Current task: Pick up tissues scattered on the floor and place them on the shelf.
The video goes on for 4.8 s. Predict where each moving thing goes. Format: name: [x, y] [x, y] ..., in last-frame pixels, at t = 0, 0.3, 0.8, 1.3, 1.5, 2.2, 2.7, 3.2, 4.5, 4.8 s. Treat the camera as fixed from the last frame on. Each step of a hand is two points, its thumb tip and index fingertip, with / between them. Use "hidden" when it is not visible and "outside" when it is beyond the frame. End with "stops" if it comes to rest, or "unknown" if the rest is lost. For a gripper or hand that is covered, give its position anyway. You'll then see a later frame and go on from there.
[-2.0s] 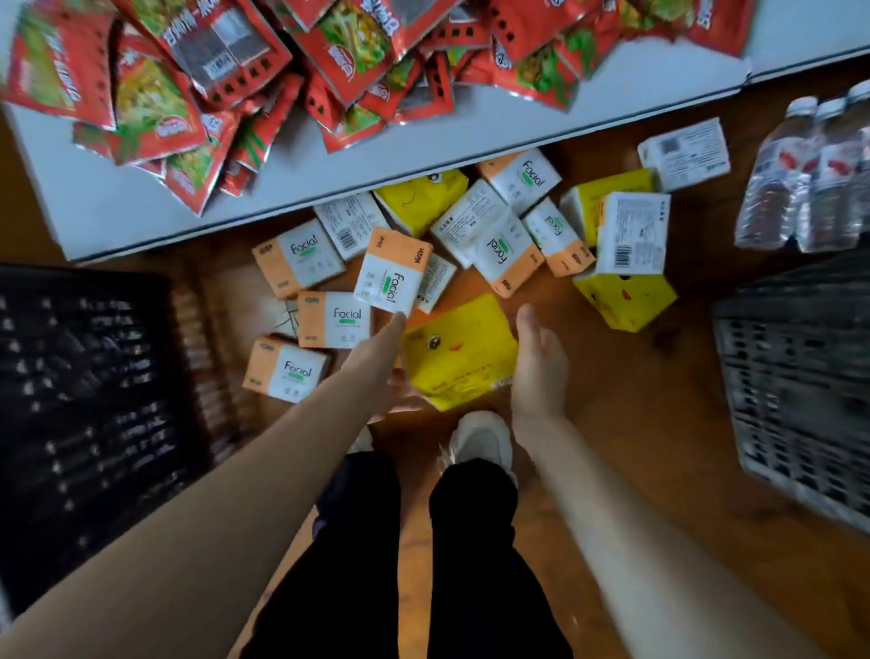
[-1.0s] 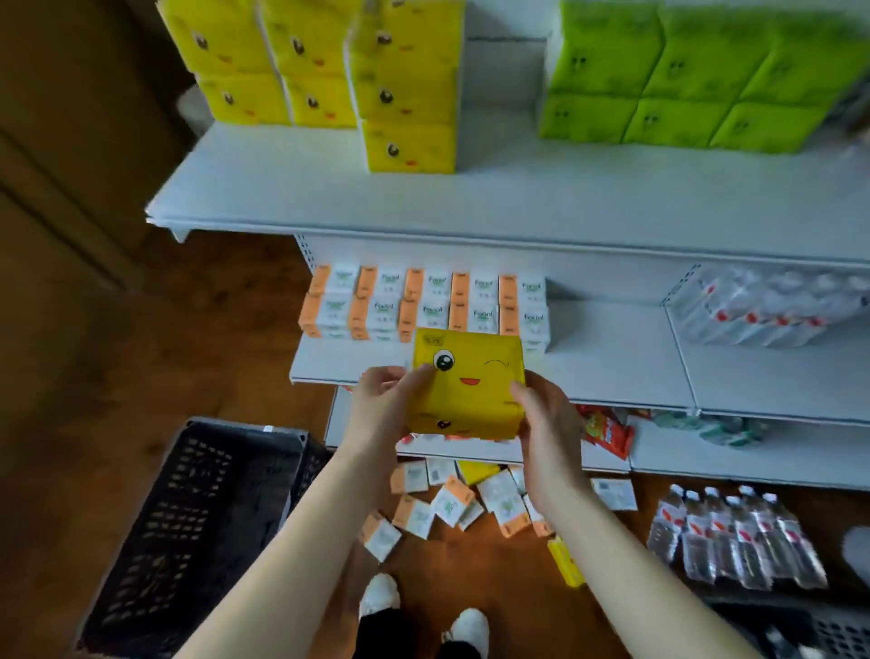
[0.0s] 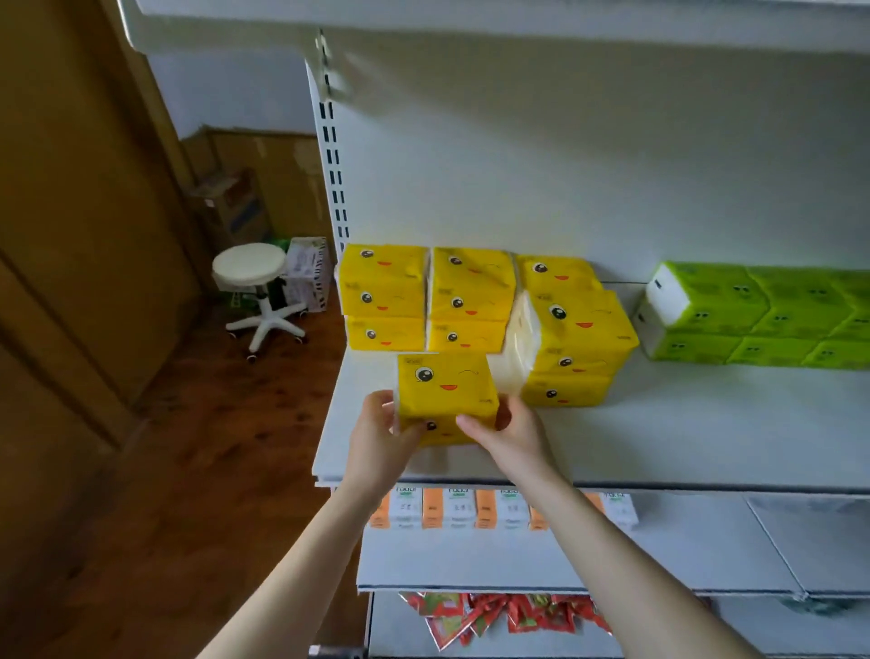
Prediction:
yellow winking-face tissue pack: [446, 397] [463, 374] [474, 358] [479, 379] stops
yellow winking-face tissue pack: outside outside outside outside outside outside outside outside outside [705, 635]
left hand: [426, 419]/[401, 395] [445, 394]/[421, 374] [445, 385]/[436, 365] [491, 424]/[474, 410] [615, 510]/[580, 475] outside outside outside outside/[669, 647] [620, 625]/[589, 611]
right hand: [454, 415]/[473, 403] [496, 397]/[501, 402] [505, 402]/[518, 390] [575, 448]/[572, 424] [680, 524]/[693, 514] outside outside outside outside [741, 658]/[747, 624]

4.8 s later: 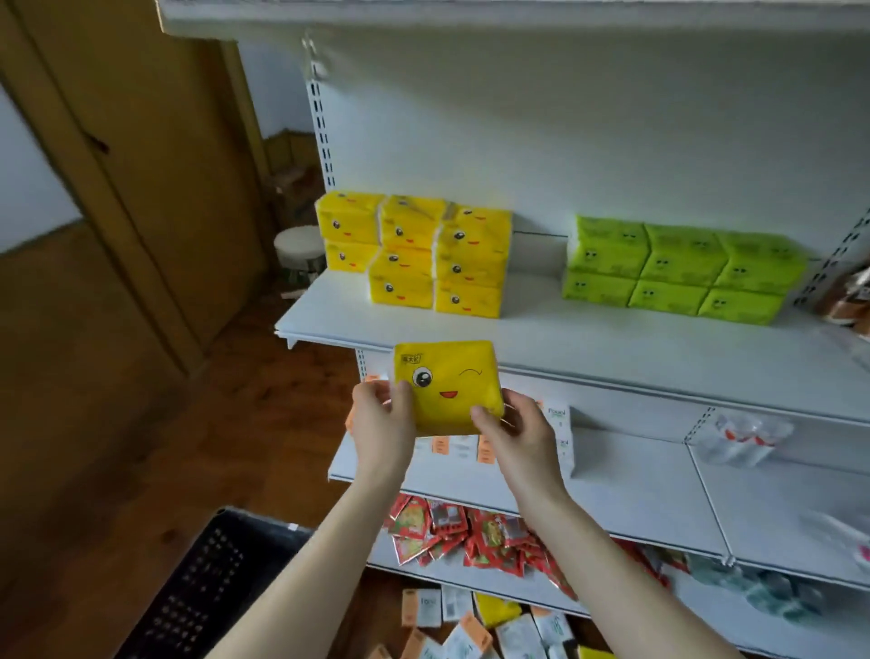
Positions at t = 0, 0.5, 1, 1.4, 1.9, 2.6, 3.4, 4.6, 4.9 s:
yellow winking-face tissue pack: [447, 387] [363, 248] [390, 238] [399, 241] stops
yellow winking-face tissue pack: outside outside outside outside outside outside outside [596, 658] [613, 641]
left hand: [398, 376]/[391, 378] [326, 243]/[328, 244] [379, 235]/[372, 242] [395, 270]/[382, 247] [385, 280]/[360, 277] [576, 502]/[579, 504] outside [592, 624]/[577, 626] [612, 613]/[603, 601]
right hand: [471, 407]/[483, 392] [382, 256]/[402, 254] [417, 279]/[418, 275] [417, 281]/[417, 275] [424, 293]/[431, 291] [610, 481]/[610, 484] outside outside [632, 606]/[608, 609]

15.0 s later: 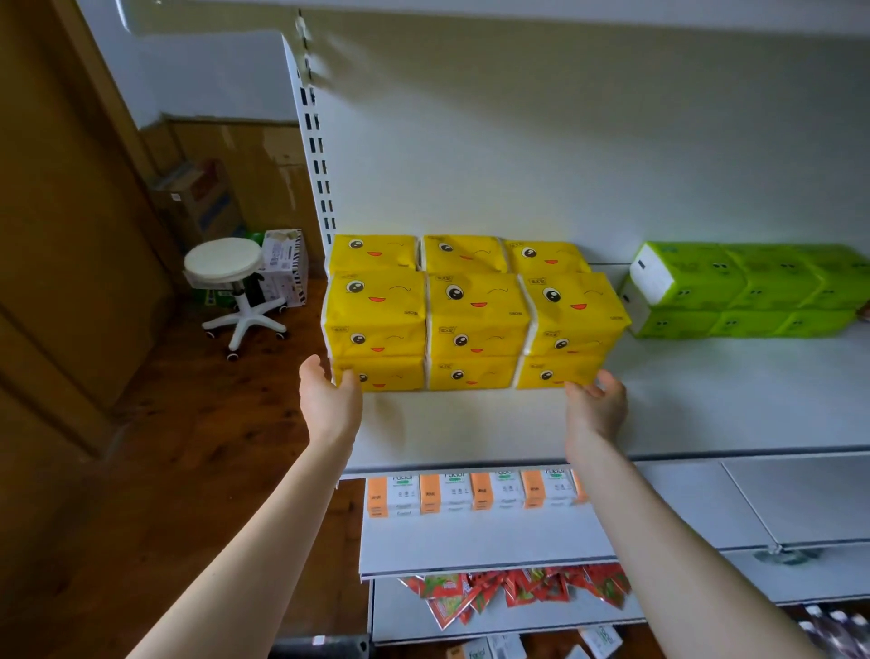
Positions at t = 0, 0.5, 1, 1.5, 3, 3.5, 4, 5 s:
white and orange Facial tissue pack: outside outside outside outside outside [625, 658] [606, 643] [408, 487]
left hand: [346, 370]/[320, 358] [357, 380]/[336, 371] [493, 432]/[469, 408] [729, 657]/[737, 648] outside outside/[610, 646] [605, 649]/[595, 628] [378, 482]/[377, 473]
right hand: [566, 385]/[595, 372] [577, 384]/[610, 360] [626, 432]/[626, 415] [798, 616]/[804, 612] outside outside outside/[599, 628] [430, 478]/[425, 480]

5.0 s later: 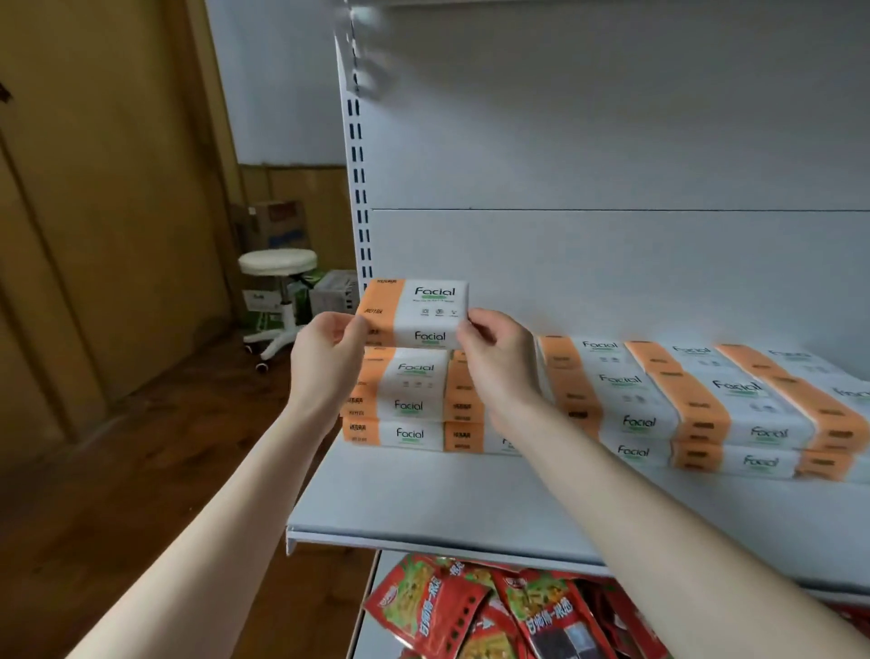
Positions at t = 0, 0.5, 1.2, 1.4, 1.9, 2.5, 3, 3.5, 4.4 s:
white and orange Facial tissue pack: [413, 314] [372, 455] [386, 462] [390, 461] [377, 459] [384, 458] [869, 482] stops
left hand: [357, 312]/[362, 312] [295, 445]/[314, 451] [304, 431]/[341, 473] [314, 432]/[342, 449] [311, 379]/[357, 405] [319, 388]/[337, 395] [771, 597]/[753, 568] outside outside
right hand: [462, 319]/[452, 334] [406, 478]/[413, 452] [418, 484]/[418, 469] [422, 481]/[423, 464] [408, 488]/[421, 467] [424, 489]/[446, 450] [739, 609]/[716, 578] outside outside

